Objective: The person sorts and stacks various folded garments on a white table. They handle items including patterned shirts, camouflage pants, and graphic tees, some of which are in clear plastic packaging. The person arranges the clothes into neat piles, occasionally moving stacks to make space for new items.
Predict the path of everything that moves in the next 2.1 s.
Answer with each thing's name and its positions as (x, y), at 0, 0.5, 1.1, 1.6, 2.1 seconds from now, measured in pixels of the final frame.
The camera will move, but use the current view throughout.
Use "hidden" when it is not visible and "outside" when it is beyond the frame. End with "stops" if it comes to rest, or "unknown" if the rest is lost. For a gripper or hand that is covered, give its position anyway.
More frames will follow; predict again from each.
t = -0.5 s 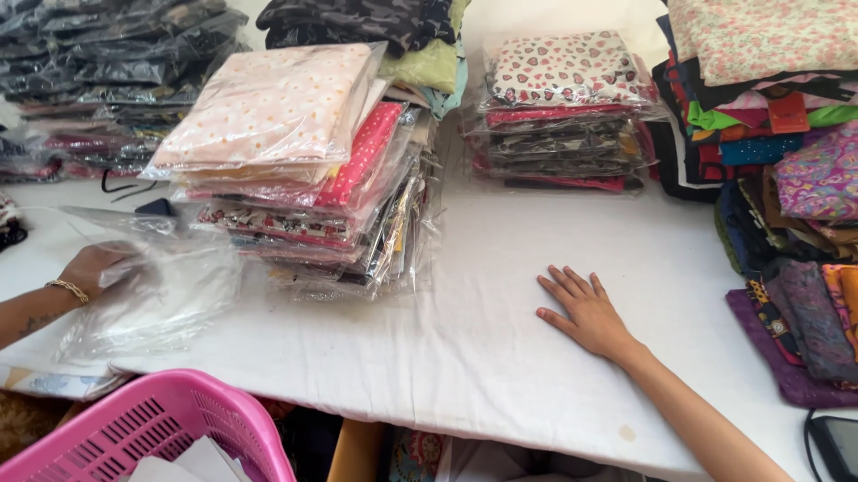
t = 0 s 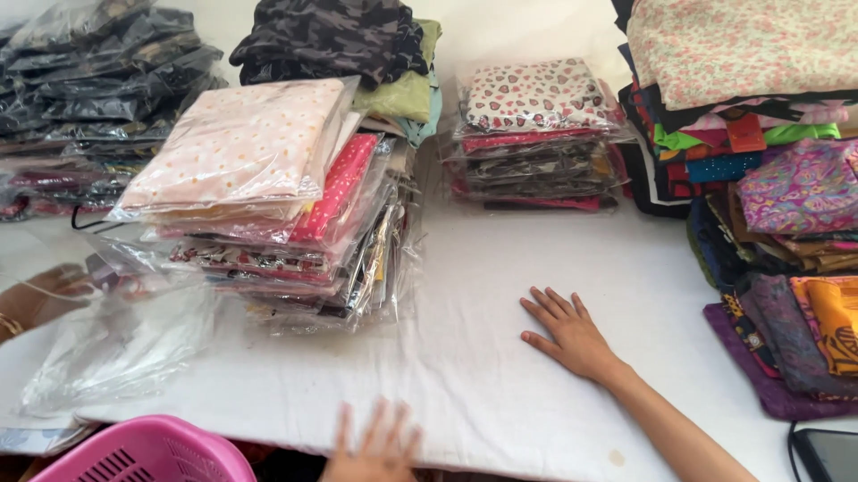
pink plastic basket: (141, 458) (134, 460) (128, 462) outside outside

